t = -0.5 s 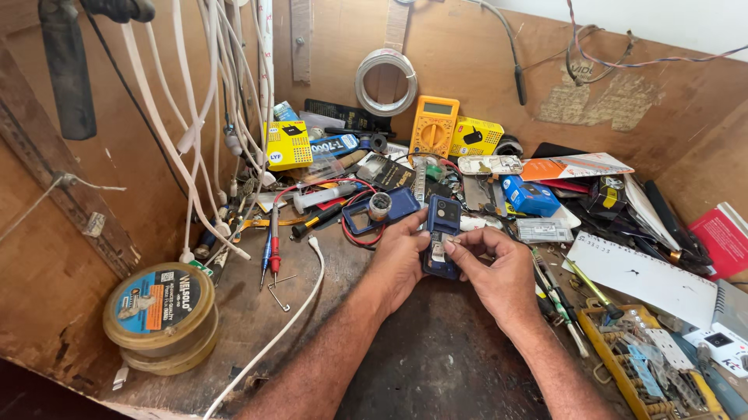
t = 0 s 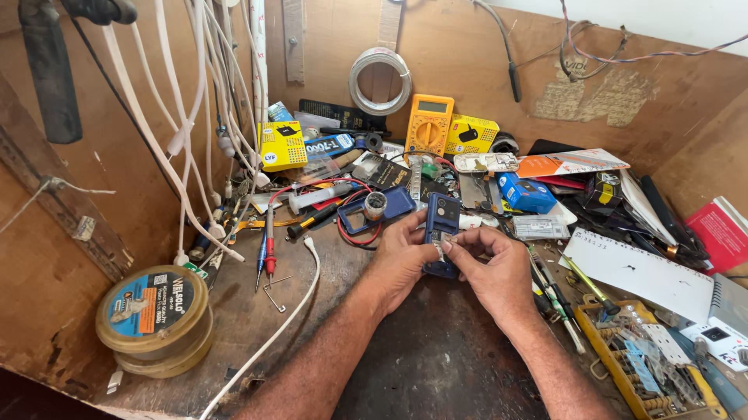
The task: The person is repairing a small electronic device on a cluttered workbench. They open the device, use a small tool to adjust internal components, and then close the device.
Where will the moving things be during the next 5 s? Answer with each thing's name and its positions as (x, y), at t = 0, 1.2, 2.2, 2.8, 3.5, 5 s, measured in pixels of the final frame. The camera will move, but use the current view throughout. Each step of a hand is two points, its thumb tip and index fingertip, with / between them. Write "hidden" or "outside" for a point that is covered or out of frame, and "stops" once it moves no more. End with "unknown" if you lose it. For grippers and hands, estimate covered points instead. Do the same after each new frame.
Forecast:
small folded white paper piece: (442, 246) (445, 246) (444, 248) (447, 243) (468, 239) (472, 233)
left hand: (445, 248)/(444, 211) (438, 260)/(444, 213) (433, 237)/(447, 215) (432, 238)/(442, 213) (431, 240)/(430, 206) (429, 239)/(412, 192)
right hand: (446, 245)/(450, 246) (454, 240)/(455, 241) (454, 237)/(456, 241) (462, 234)/(462, 237) (477, 232)/(470, 221) (478, 230)/(479, 223)

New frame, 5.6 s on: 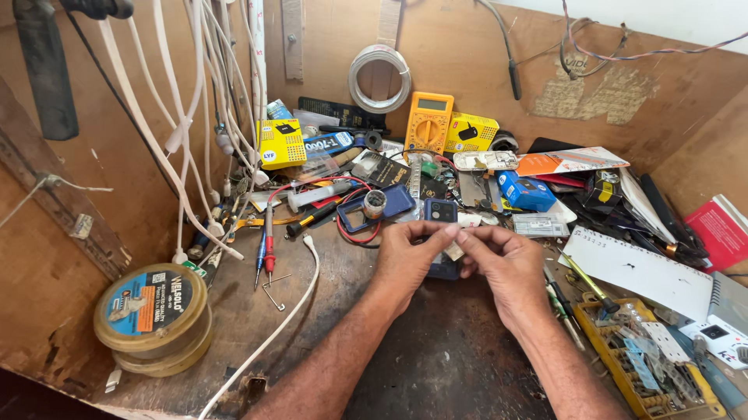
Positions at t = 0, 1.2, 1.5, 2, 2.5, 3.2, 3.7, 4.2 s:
small folded white paper piece: (453, 247) (450, 255) (451, 252) (460, 249) (445, 242) (467, 230) (448, 242) (449, 242)
left hand: (451, 228)/(451, 232) (453, 241)/(448, 236) (453, 241)/(450, 236) (456, 244)/(453, 237) (442, 227)/(444, 226) (434, 247)/(430, 191) (432, 242)/(435, 201) (448, 250)/(439, 203)
right hand: (462, 236)/(461, 236) (467, 238)/(465, 244) (470, 236)/(467, 244) (474, 233)/(470, 242) (508, 221)/(514, 225) (476, 233)/(477, 229) (457, 239)/(460, 240) (456, 242)/(459, 243)

